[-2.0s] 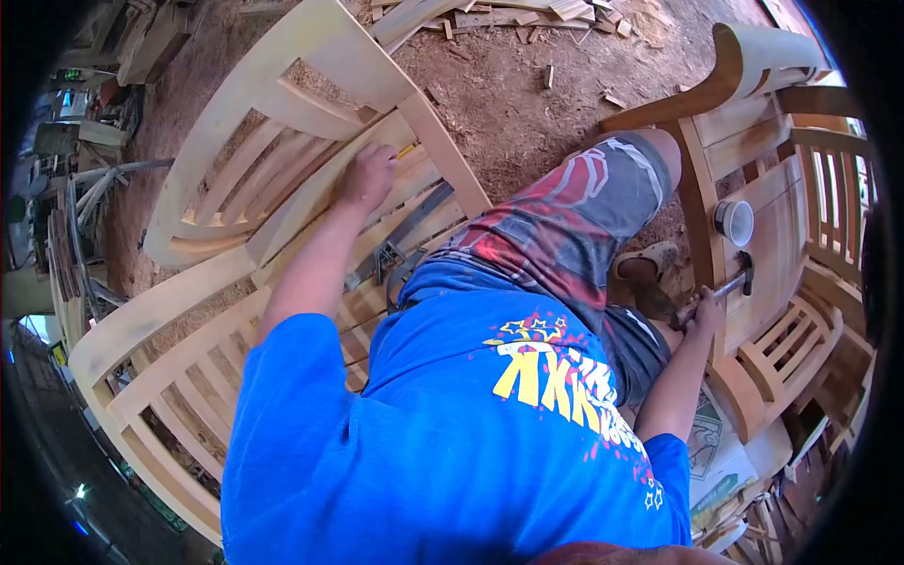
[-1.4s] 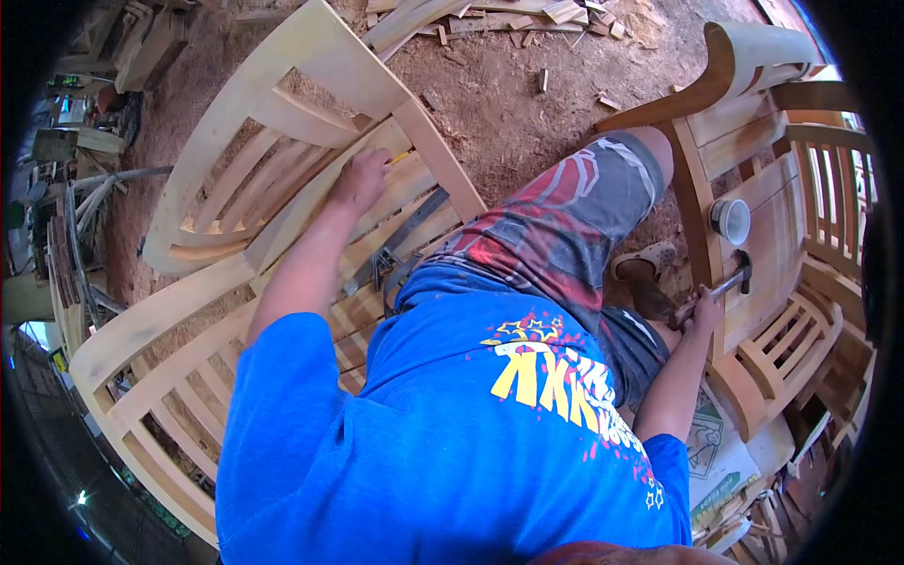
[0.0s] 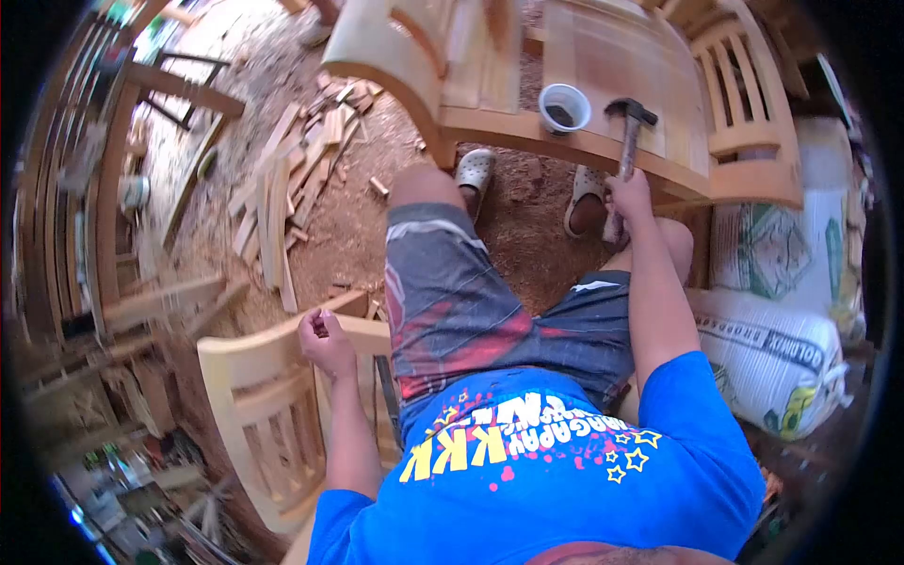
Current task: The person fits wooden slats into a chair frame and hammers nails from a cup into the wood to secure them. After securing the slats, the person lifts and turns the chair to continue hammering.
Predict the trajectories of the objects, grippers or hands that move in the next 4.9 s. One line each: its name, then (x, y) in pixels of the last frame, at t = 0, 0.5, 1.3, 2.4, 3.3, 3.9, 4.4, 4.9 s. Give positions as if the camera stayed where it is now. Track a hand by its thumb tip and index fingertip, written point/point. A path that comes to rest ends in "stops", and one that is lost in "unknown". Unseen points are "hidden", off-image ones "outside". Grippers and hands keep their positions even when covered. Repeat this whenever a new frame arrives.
claw hammer with wooden handle: (626, 158) (636, 151) (652, 136) (624, 130) (624, 138) stops
loose wooden seat slat: (500, 54) (500, 54) (510, 15) (519, 23) (523, 40) stops
loose wooden seat slat: (465, 54) (465, 54) (465, 54) (465, 54) (474, 27) stops
left hand: (326, 311)/(318, 311) (519, 72)/(501, 65) (514, 82)/(495, 44) (538, 82)/(521, 38) (499, 63)/(477, 39) (487, 77)/(475, 38) (487, 77)/(485, 46) (486, 68)/(486, 49)
right hand: (608, 179)/(617, 176) (606, 174)/(627, 172) (608, 162)/(625, 164) (598, 157)/(619, 161) stops

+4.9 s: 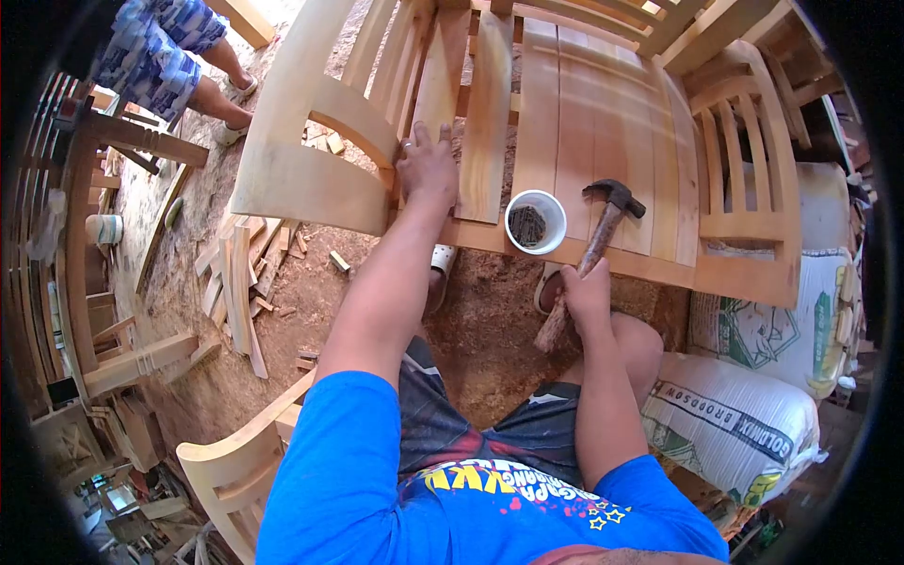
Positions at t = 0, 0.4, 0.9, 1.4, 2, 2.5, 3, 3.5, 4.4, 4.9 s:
white plastic cup of nails: (535, 222) (535, 222) (542, 224) (532, 224) (570, 208) stops
loose wooden seat slat: (439, 99) (437, 101) (436, 113) (436, 113) (436, 113) (436, 113) (436, 113) (428, 115) (426, 105) (428, 91)
left hand: (441, 157)/(443, 129) (442, 152)/(441, 127) (537, 208)/(541, 202) (526, 215)/(526, 211) (579, 199)/(577, 190) (566, 175)/(565, 170) (561, 152)/(568, 145) (531, 125)/(539, 117) (526, 119)/(536, 112) (532, 132)/(539, 126)
right hand: (564, 267)/(585, 268) (565, 268)/(587, 267) (568, 268)/(593, 267) (575, 271)/(597, 269) (572, 271)/(595, 266) (570, 265)/(602, 256) (536, 283)/(551, 262) (403, 152)/(428, 125) (402, 154)/(418, 131) (402, 169)/(435, 141)

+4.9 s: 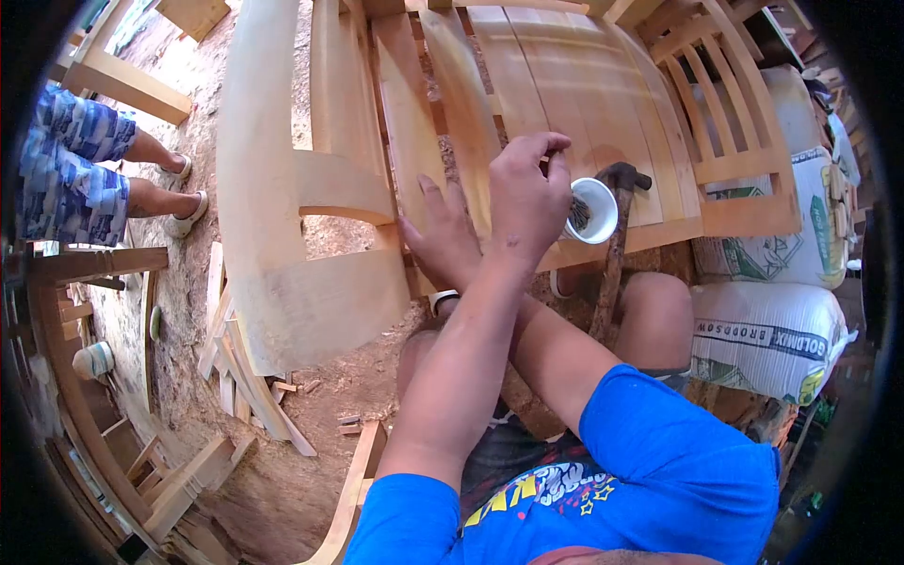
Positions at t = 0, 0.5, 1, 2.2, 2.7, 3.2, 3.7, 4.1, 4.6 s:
claw hammer with wooden handle: (616, 247) (616, 247) (616, 247) (616, 247) (616, 247) (616, 247) (662, 254) (611, 276) (504, 273)
loose wooden seat slat: (408, 124) (411, 150) (409, 164) (410, 162) (416, 163) (442, 167) (424, 156) (423, 170) (418, 167)
left hand: (557, 150)/(560, 140) (557, 150)/(560, 139) (556, 151)/(560, 142) (561, 154)/(565, 144) (536, 146)/(534, 131) (448, 244)/(445, 233) (435, 251)/(431, 245) (441, 253)/(434, 246) (446, 253)/(439, 246)
right hand: (406, 222)/(429, 177) (404, 219)/(431, 178) (401, 221)/(427, 178) (403, 222)/(429, 179) (405, 227)/(422, 186) (621, 279)/(638, 257) (646, 283)/(649, 263) (609, 323)/(603, 308) (522, 312)/(535, 293)

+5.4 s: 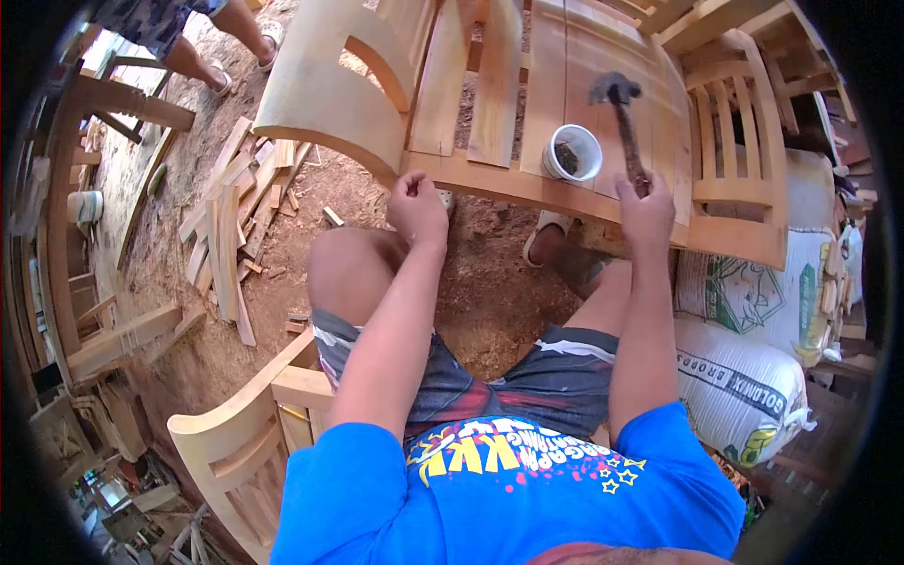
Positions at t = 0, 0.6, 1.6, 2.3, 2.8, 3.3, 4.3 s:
claw hammer with wooden handle: (630, 148) (618, 179) (620, 170) stops
loose wooden seat slat: (441, 76) (440, 77) (442, 67) (443, 72) (445, 60) (446, 55) (442, 70)
left hand: (430, 176)/(425, 177) (425, 147)/(414, 163) (423, 144)/(405, 162) stops
right hand: (619, 175)/(636, 174) (627, 132)/(639, 125) (440, 126)/(453, 123) (443, 131)/(458, 132) (440, 129)/(455, 134) (442, 120)/(451, 129) (439, 127)/(454, 132)

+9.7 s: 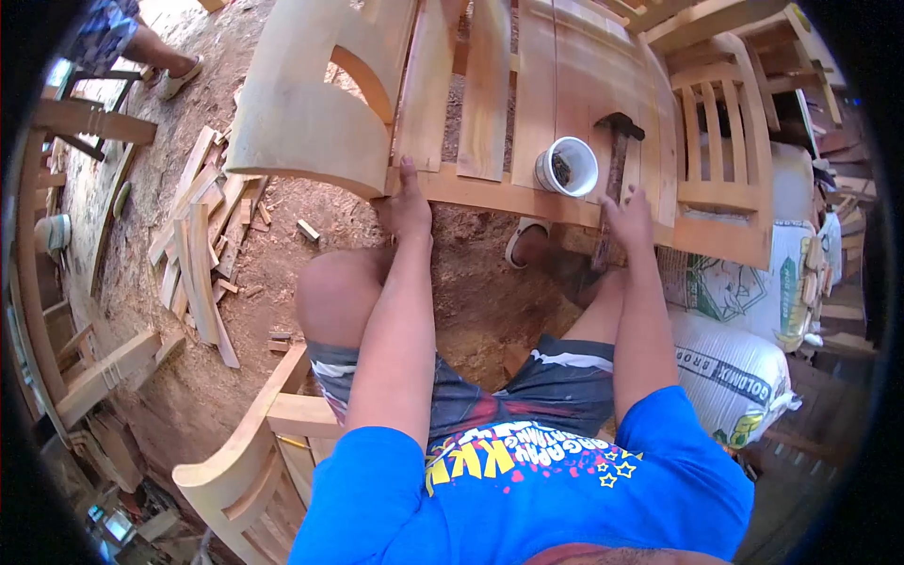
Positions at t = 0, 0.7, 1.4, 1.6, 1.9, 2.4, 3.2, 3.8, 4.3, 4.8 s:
claw hammer with wooden handle: (614, 181) (578, 201) (630, 169) (470, 189) (640, 164) (647, 177) (476, 187) (510, 162) (469, 194) (551, 338)
loose wooden seat slat: (427, 82) (430, 80) (428, 87) (428, 82) (426, 86) (429, 86) (428, 80) (425, 95) (427, 80) (433, 62)
left hand: (407, 159)/(380, 186) (418, 156)/(379, 189) (409, 156)/(372, 193) (408, 154)/(372, 190) (406, 154)/(376, 193) (409, 156)/(385, 188) (409, 150)/(385, 174) (407, 157)/(372, 200) (406, 159)/(382, 193) (485, 240)/(460, 226)
right hand: (611, 197)/(635, 185) (565, 229)/(561, 230) (552, 235)/(541, 222) (480, 236)/(497, 233) (508, 227)/(519, 222) (515, 223)/(522, 221) (476, 230)/(486, 224) (485, 216)/(496, 205) (484, 244)/(489, 230) (530, 366)/(539, 367)

